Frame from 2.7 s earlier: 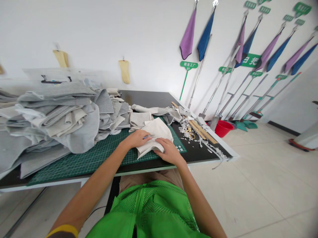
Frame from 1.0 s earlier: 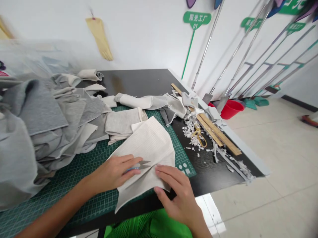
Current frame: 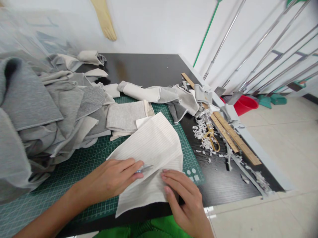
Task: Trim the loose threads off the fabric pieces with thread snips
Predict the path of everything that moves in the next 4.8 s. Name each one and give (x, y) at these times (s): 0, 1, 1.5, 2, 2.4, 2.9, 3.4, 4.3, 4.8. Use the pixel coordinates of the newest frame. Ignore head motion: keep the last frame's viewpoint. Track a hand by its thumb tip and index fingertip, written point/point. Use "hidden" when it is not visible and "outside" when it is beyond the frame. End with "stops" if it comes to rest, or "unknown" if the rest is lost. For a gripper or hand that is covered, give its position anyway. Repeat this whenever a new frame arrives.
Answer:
blue-handled thread snips: (141, 170) (126, 161) (124, 161) (124, 162) (122, 161) (126, 173) (148, 173) (153, 172) (109, 170)
white ribbed fabric piece: (150, 159) (151, 163) (149, 163) (145, 164) (148, 163) stops
left hand: (139, 178)/(143, 170) (123, 167)/(130, 157) (123, 165)/(130, 157) (124, 166)/(131, 156) (123, 164)/(130, 155) (125, 178)/(133, 168) (147, 178)/(151, 166) (153, 178)/(153, 173) (107, 178)/(114, 163)
right hand: (169, 189)/(161, 179) (177, 189)/(170, 182) (153, 161)/(151, 157) (166, 150)/(163, 152) (211, 141)/(208, 139) (201, 146)/(200, 142) (196, 159)/(192, 155) (195, 162)/(193, 156) (168, 171)/(162, 142)

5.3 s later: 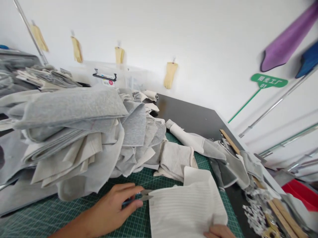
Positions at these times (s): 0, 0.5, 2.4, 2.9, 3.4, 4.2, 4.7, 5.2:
blue-handled thread snips: (141, 195) (141, 198) hidden hidden hidden (141, 204) (185, 236) outside
white ribbed fabric piece: (204, 208) (220, 175) (175, 165) stops
gray and off-white fabric piece: (188, 138) (188, 138) (177, 130) (208, 116) (299, 74) outside outside outside

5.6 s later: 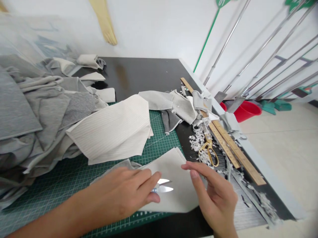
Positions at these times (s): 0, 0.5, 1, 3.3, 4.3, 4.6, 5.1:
blue-handled thread snips: (157, 187) (154, 184) (109, 194) hidden (130, 175) (114, 177) (93, 189)
left hand: (158, 197)/(160, 178) (156, 194)/(156, 183) (101, 204)/(112, 184) unknown
right hand: (192, 173)/(187, 166) (198, 188)/(194, 180) (228, 183)/(213, 173) (158, 150)/(154, 148) (164, 148)/(159, 144) stops

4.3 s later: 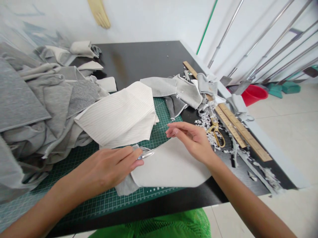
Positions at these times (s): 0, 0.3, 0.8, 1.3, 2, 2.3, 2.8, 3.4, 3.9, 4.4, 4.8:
blue-handled thread snips: (142, 156) (127, 159) (109, 170) (119, 168) (132, 166) (138, 158) (146, 168) (149, 165) (151, 169) (158, 178) (164, 182)
left hand: (138, 162)/(143, 157) (123, 166)/(127, 160) (105, 180)/(112, 168) unknown
right hand: (173, 130)/(168, 127) (173, 130)/(168, 126) (173, 130)/(168, 125) (173, 129)/(168, 124) (174, 129)/(169, 124) (174, 129)/(170, 124) (175, 129)/(170, 124) (176, 128)/(171, 123) (177, 128)/(171, 123) (178, 128)/(172, 122) (179, 127)/(174, 121)

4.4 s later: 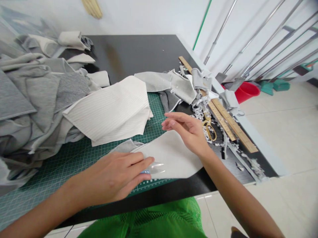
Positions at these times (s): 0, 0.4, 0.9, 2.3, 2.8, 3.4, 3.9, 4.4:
blue-handled thread snips: (149, 170) (155, 173) (151, 156) (159, 157) (168, 158) (171, 158) (176, 153) (174, 155)
left hand: (146, 172)/(153, 162) (149, 169)/(162, 159) (152, 160)/(157, 154) (158, 164)/(158, 156) (167, 167)/(167, 155) (171, 166)/(169, 157) (176, 159)/(176, 151) (175, 161)/(176, 154)
right hand: (169, 121)/(164, 116) (170, 120)/(165, 115) (171, 120)/(166, 114) (173, 119)/(168, 113) (177, 117)/(172, 110) (181, 115)/(177, 108) (186, 113)/(179, 105) (186, 112)/(180, 105)

